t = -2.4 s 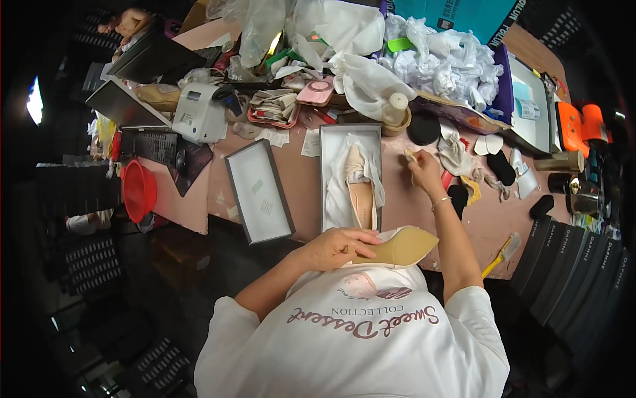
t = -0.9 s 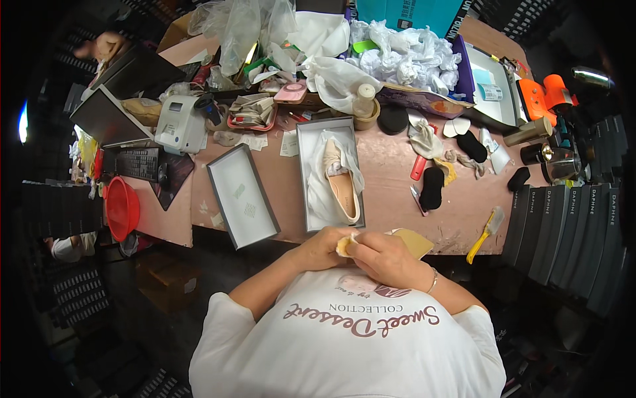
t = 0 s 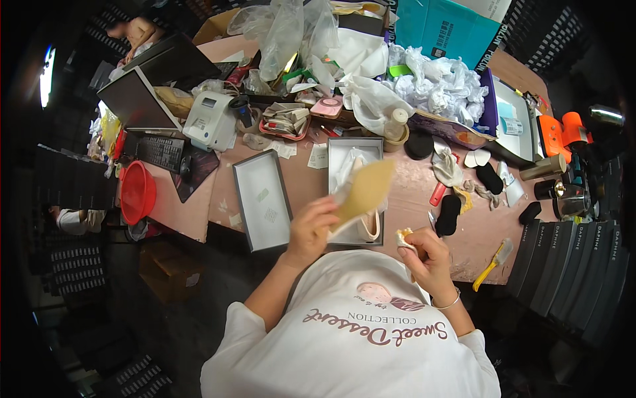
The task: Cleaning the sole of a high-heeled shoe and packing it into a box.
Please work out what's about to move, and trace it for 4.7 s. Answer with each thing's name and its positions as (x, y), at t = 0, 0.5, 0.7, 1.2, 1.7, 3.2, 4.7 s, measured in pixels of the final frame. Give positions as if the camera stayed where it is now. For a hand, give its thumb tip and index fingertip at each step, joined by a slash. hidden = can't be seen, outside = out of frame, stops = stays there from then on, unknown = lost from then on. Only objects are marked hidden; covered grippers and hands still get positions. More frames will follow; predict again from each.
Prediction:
cream high-heeled shoe: (360, 197) (313, 189) stops
cream high-heeled shoe: (368, 221) (368, 221) (362, 196) (350, 212) (371, 214) (401, 232) (363, 191)
small yellow and white cleaning cloth: (404, 239) (401, 231) (400, 234) (402, 239) (378, 270) (386, 249) (412, 170)
left hand: (325, 222)/(333, 220) (353, 211)/(344, 195) (351, 211)/(352, 197) (348, 218)/(358, 227) (358, 229)/(366, 243) (335, 210)/(372, 218) (355, 187)/(383, 193)
right hand: (400, 250)/(404, 242) (395, 240)/(397, 236) (397, 242)/(398, 238) (398, 251)/(400, 243) (389, 283)/(381, 273) (405, 233)/(395, 238) (403, 178)/(406, 175)

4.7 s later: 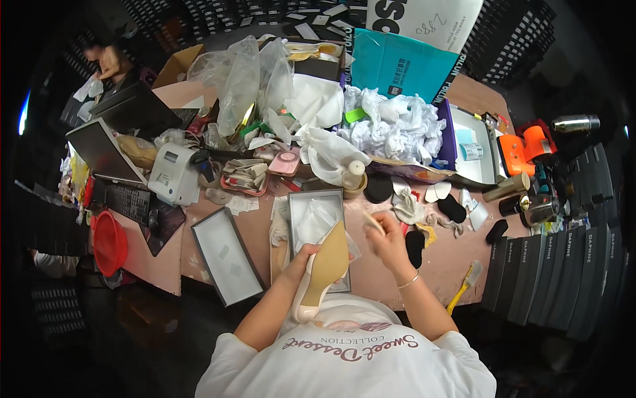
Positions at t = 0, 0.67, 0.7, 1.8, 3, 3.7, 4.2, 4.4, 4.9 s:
cream high-heeled shoe: (322, 269) (320, 248) (320, 249) (323, 273) (315, 270) (327, 286) (323, 284) (323, 297) (319, 294)
small yellow and white cleaning cloth: (373, 222) (359, 173) (359, 173) (393, 217) (359, 176) (331, 290) (314, 294) (334, 253) (335, 267)
clear plastic bottle with white cap: (354, 176) (351, 173) (351, 174) (378, 188) (356, 183) (362, 181) stops
left hand: (318, 245)/(346, 245) (304, 230)/(347, 227) (305, 231)/(348, 228) (315, 248)/(343, 241) (303, 245)/(335, 236) (321, 263)/(342, 243) (312, 265)/(334, 248) stops
right hand: (364, 230)/(367, 226) (352, 184)/(355, 165) (352, 184)/(355, 165) (407, 206)/(408, 201) (355, 186)/(356, 166) (337, 296)/(335, 293) (324, 288)/(326, 282) (330, 272)/(334, 267) (332, 281)/(341, 280)

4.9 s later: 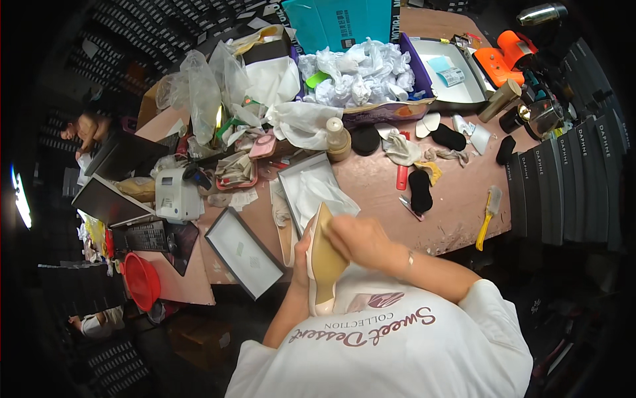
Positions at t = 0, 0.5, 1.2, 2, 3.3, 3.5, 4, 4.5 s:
small yellow and white cleaning cloth: (327, 225) hidden hidden (322, 206) (322, 198) (324, 216) (329, 264) (368, 211)
right hand: (328, 241)/(337, 237) (322, 243)/(330, 239) (323, 263)/(330, 256) (328, 230)/(332, 228) (324, 237)/(327, 230) (329, 256)/(332, 249) (341, 260)/(343, 254) (365, 191)/(359, 200)

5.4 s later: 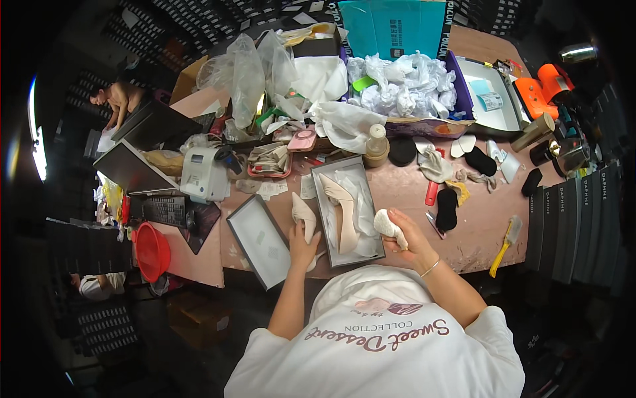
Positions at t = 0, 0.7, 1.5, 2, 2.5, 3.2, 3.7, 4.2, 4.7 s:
cream high-heeled shoe: (304, 223) (355, 257) (344, 263) (346, 269) (348, 268) (348, 255) (349, 255) (351, 255) (336, 268)
small yellow and white cleaning cloth: (390, 228) (368, 189) hidden hidden hidden hidden (348, 271) (381, 189) (389, 185)
left hand: (318, 234)/(300, 221) (331, 229)/(366, 222) (328, 229)/(350, 218) (328, 227)/(350, 218) (325, 227)/(349, 218) (332, 221)/(355, 213) (328, 225)/(356, 218) (329, 223)/(359, 208) (308, 263)/(337, 243)
right hand: (391, 210)/(384, 218) (359, 188)/(362, 191) (351, 247)/(336, 218) (348, 236)/(337, 204) (342, 247)/(329, 219) (365, 285)/(345, 272) (356, 275)/(341, 255) (381, 186)/(376, 173) (376, 197)/(380, 176)

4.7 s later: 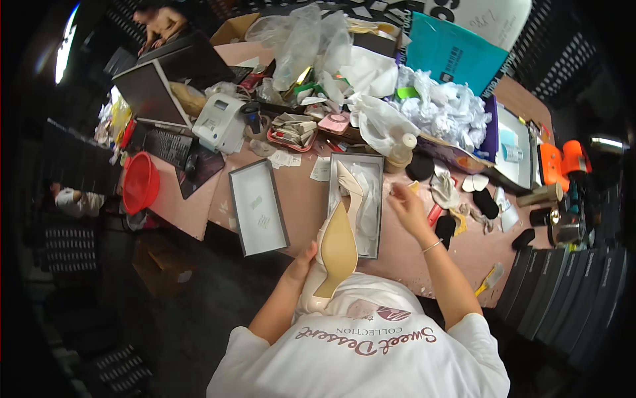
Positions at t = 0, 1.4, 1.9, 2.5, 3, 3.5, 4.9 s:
cream high-heeled shoe: (334, 254) (314, 221) (322, 214) (289, 217) (257, 227) (226, 208) (251, 196)
cream high-heeled shoe: (350, 189) (361, 236) (353, 219) (335, 207) (294, 210) (262, 197) (305, 198)
open grey shoe box: (355, 205) (355, 205) (355, 205) (359, 205) (361, 201) (356, 204) (321, 209)
white fabric shoe bag: (366, 204) (366, 204) (366, 204) (366, 204) (366, 204) (366, 204) (309, 237)
left hand: (312, 240)/(342, 231) (305, 207)/(347, 201) (297, 209)/(327, 190) (254, 209)/(298, 181) (231, 213)/(268, 191) (201, 199)/(244, 179) (272, 246)/(272, 225)
right hand: (389, 200)/(398, 183) (352, 234)/(331, 244) (359, 222)/(346, 222) (385, 211)/(397, 194) (390, 223)/(395, 223) (361, 235)/(369, 234) (272, 282)/(281, 284)

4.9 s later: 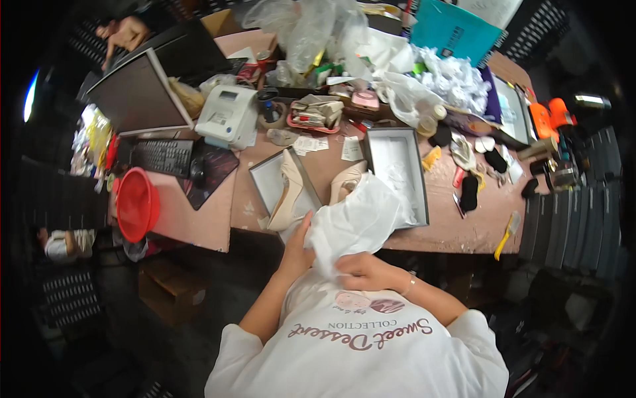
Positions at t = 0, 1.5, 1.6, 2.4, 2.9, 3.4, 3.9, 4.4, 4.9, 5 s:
cream high-heeled shoe: (347, 181) (360, 228) (365, 233) (398, 260) (392, 257) (387, 257) (379, 219) (403, 183) (391, 156) (382, 156)
white fabric shoe bag: (353, 221) (366, 161) (367, 162) (405, 204) (397, 224) (388, 227) (367, 202) (378, 197) (380, 173) (378, 172)
left hand: (322, 239)/(317, 217) (313, 177)/(312, 160) (315, 181)/(315, 162) (368, 222)/(374, 212) (367, 303)/(394, 301) (352, 315)/(373, 318) (339, 197)/(362, 195) (372, 208)/(390, 205) (370, 188)/(374, 185) (373, 176)/(364, 166)
right hand: (345, 275)/(352, 274) (355, 270)/(364, 238) (361, 275)/(368, 243) (419, 282)/(400, 255) (376, 256)/(385, 234) (367, 244)/(372, 223) (368, 231)/(366, 209) (415, 265)/(396, 248) (515, 230)/(498, 199) (508, 189)/(503, 134)

